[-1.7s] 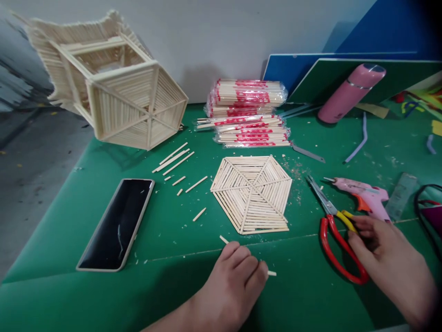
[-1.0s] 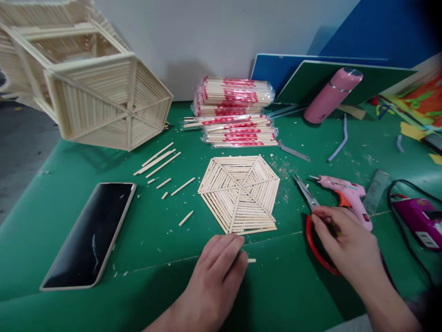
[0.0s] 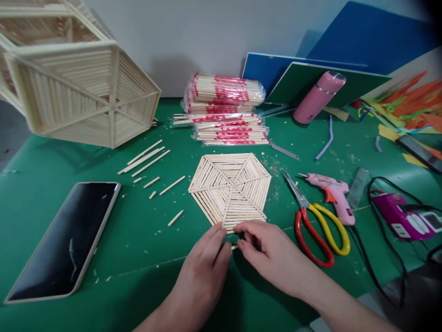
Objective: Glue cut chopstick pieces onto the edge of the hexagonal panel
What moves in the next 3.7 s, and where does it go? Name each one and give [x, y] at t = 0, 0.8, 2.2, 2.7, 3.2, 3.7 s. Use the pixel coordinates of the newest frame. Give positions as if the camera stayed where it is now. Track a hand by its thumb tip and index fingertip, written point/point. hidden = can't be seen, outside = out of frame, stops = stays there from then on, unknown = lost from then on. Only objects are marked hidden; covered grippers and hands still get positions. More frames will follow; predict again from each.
right hand: [242, 243]/[234, 240] [245, 238]/[235, 234] [241, 243]/[230, 236] [238, 252]/[230, 233] [236, 246]/[229, 233] [234, 234]/[228, 235]

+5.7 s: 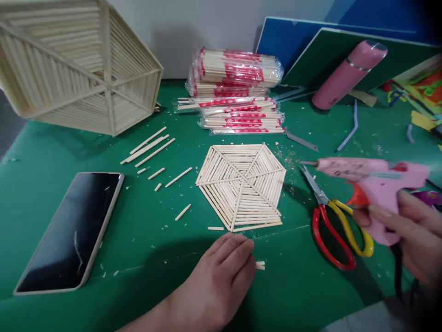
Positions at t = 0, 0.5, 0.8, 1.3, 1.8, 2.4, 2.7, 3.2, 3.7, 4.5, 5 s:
pink hot glue gun: [378, 183] [308, 235] [295, 233] [293, 229] [294, 228] [294, 228] [298, 227] [297, 230] [299, 230] [313, 231] [302, 231]
left hand: [253, 274]/[261, 264] [250, 271]/[256, 262] [248, 268]/[253, 259] stops
right hand: [362, 204]/[355, 200] [315, 270]/[300, 241] [303, 265]/[289, 228] [303, 261]/[287, 226] [301, 257]/[287, 229] [300, 259]/[285, 230] [305, 258]/[290, 235] [304, 260]/[290, 231] [304, 258]/[289, 226] [316, 262]/[304, 243] [307, 260]/[293, 231]

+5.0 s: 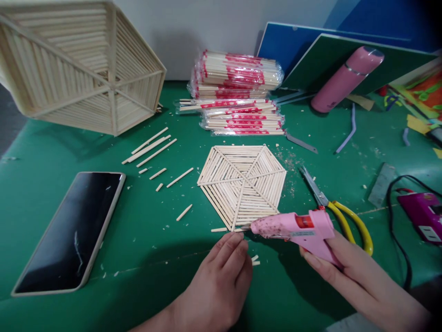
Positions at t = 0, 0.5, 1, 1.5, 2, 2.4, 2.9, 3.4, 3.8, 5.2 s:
pink hot glue gun: [304, 231] [297, 229] [309, 229] [310, 229] [307, 228] [318, 228] [308, 227] [339, 225] [340, 228] hidden
short cut chopstick piece: [255, 258] [255, 258] [255, 258] [254, 258] [255, 257] [255, 257] [254, 258] [254, 257] [255, 257] [246, 253]
short cut chopstick piece: [256, 263] [256, 263] [255, 263] [256, 263] [255, 262] [255, 262] [255, 263] [256, 262] [256, 262] [255, 253]
left hand: [250, 270]/[254, 258] [249, 269]/[253, 260] [249, 269]/[254, 257] [249, 271]/[253, 260] [248, 271]/[254, 259] [248, 271]/[255, 259] [248, 268]/[253, 259] [250, 269]/[253, 258] [251, 271]/[253, 260] [249, 266]/[253, 276]
right hand: [308, 260]/[294, 232] [304, 256]/[290, 227] [315, 258]/[299, 227] [314, 260]/[300, 232] [313, 257]/[299, 235] [323, 259]/[309, 228] [313, 256]/[302, 242] [343, 254]/[331, 240] [342, 260]/[330, 253] unknown

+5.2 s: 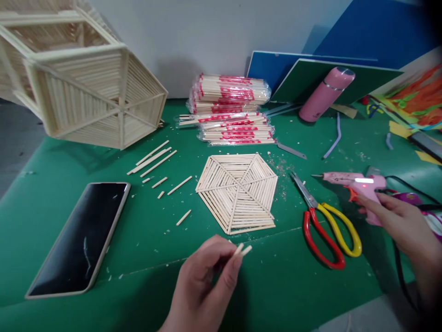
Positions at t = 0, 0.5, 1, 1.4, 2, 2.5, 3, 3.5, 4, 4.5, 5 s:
short cut chopstick piece: [238, 251] [216, 239] [225, 231] [234, 224] [211, 217] [214, 220] [217, 222] [219, 226] [234, 237] [228, 246] [195, 234]
short cut chopstick piece: [246, 251] [222, 241] [232, 232] [240, 225] [216, 218] [219, 221] [222, 224] [224, 228] [241, 242] [243, 237] [246, 237]
short cut chopstick piece: [216, 233] [216, 233] [216, 233] [216, 233] [232, 242] [250, 251] [247, 251] [243, 249] [239, 248] [235, 247] [235, 247]
left hand: [240, 262]/[244, 271] [177, 284]/[185, 286] unknown

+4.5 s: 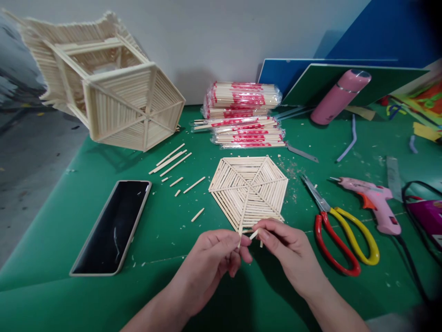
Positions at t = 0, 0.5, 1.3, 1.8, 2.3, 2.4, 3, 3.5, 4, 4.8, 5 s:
short cut chopstick piece: [240, 242] [208, 230] [204, 219] stops
short cut chopstick piece: [254, 234] [257, 234] [280, 225] [268, 225] [257, 225] [255, 226] [252, 230] [248, 230] stops
left hand: [242, 235]/[252, 246] [206, 234]/[206, 232] [241, 253]/[251, 254] [244, 261]/[251, 256] [242, 253]/[248, 250] [241, 252]/[247, 249] [239, 251]/[245, 250] [238, 249]/[244, 248] [241, 249]/[247, 249] [242, 251]/[246, 252] [238, 248]/[245, 250]
right hand: [260, 232]/[252, 231] [263, 232]/[256, 231] [277, 230]/[277, 223] [270, 228]/[264, 214] [264, 229]/[255, 224] [264, 229]/[252, 224] [261, 230]/[255, 230] [256, 230]/[250, 231] [262, 232]/[253, 227] [263, 236]/[252, 226] [258, 238]/[247, 230]

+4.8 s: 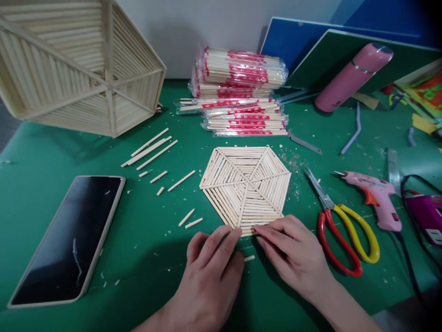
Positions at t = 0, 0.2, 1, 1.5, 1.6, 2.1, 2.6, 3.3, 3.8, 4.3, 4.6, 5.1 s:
short cut chopstick piece: [249, 258] [249, 258] [249, 258] [267, 269] [269, 267] [261, 231] stops
left hand: [240, 262]/[245, 261] [236, 259]/[243, 258] [237, 259]/[244, 260] [261, 277]/[263, 273] [264, 273]/[266, 269] [250, 252]/[255, 238] [250, 251]/[257, 235] [252, 248]/[259, 235] stops
right hand: [265, 242]/[252, 230] [259, 244]/[246, 235] [271, 243]/[262, 234] [275, 270]/[267, 272] [277, 264]/[269, 266] [272, 232]/[264, 233] [271, 232]/[261, 229] [270, 231]/[263, 232] [268, 230]/[263, 233] [265, 227]/[265, 234] stops

